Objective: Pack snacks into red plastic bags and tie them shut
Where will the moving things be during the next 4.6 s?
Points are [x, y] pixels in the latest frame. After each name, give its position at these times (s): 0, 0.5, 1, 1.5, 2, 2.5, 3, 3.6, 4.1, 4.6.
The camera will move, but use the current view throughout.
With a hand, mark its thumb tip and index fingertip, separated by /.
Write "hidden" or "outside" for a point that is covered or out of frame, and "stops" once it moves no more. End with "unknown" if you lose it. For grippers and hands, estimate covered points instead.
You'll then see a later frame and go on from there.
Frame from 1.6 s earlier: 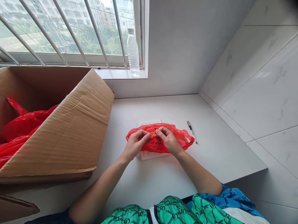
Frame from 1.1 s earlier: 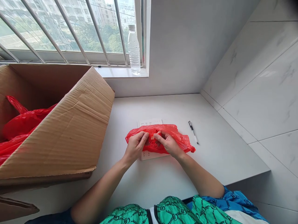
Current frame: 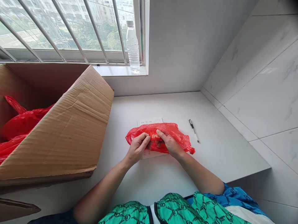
red plastic bag of snacks: [159, 138] [159, 137] [161, 138] [165, 138] [162, 138] [166, 132] [159, 141] [158, 144] [155, 130] [158, 135]
left hand: [151, 137]/[148, 145] [141, 134]/[142, 144] [133, 152]/[129, 149] [128, 144]/[122, 139] [142, 94]/[136, 92] [166, 124]/[160, 103] [153, 116]/[160, 112] [154, 119]/[157, 116] [155, 117]/[154, 101] [133, 130]/[135, 124]
right hand: [158, 130]/[157, 140] [160, 129]/[160, 140] [198, 152]/[198, 144] [211, 127]/[209, 128] [192, 98]/[186, 84] [173, 97]/[159, 102] [164, 122]/[161, 122] [168, 128]/[172, 130] [159, 118]/[164, 115] [191, 124]/[197, 113]

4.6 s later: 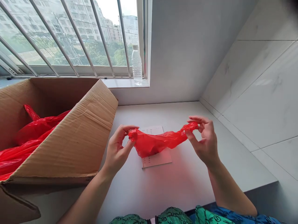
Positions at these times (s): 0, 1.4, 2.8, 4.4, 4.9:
red plastic bag of snacks: [157, 141] [158, 145] [160, 147] [156, 150] [159, 150]
left hand: [135, 136]/[137, 131] [149, 152]/[150, 149] [150, 145]/[148, 142] unknown
right hand: [188, 132]/[192, 122] [165, 155]/[159, 136] [158, 146]/[153, 142] [161, 174]/[155, 174] [173, 171]/[166, 169]

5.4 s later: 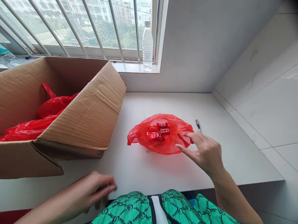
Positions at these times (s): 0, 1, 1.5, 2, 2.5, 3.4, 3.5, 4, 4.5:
red plastic bag of snacks: [161, 133] [163, 123] [163, 124] [162, 128] [161, 128] [160, 131] [160, 132] stops
left hand: [117, 186]/[114, 186] [153, 99]/[150, 98] [159, 111]/[162, 104] [162, 113]/[164, 111] [157, 108]/[162, 107] [160, 127]/[161, 118] [158, 128]/[158, 120] [158, 131]/[157, 123] [156, 132]/[157, 127]
right hand: [179, 144]/[185, 137] [156, 109]/[162, 92] [172, 97]/[163, 105] [166, 115]/[162, 117] [167, 121]/[165, 123] [157, 133]/[160, 112] [156, 133]/[158, 114] [156, 136]/[157, 120] [156, 136]/[157, 121]

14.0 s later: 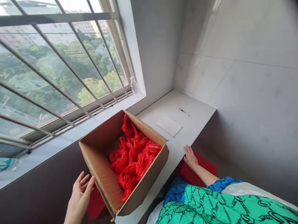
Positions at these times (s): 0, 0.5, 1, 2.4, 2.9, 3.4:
right hand: [187, 159]/[184, 148] outside unknown

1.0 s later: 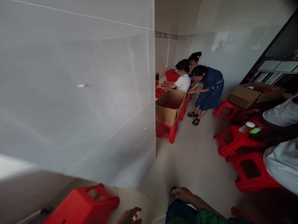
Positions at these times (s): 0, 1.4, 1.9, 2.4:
right hand: [176, 196]/[176, 197] [171, 96]/[171, 96] unknown

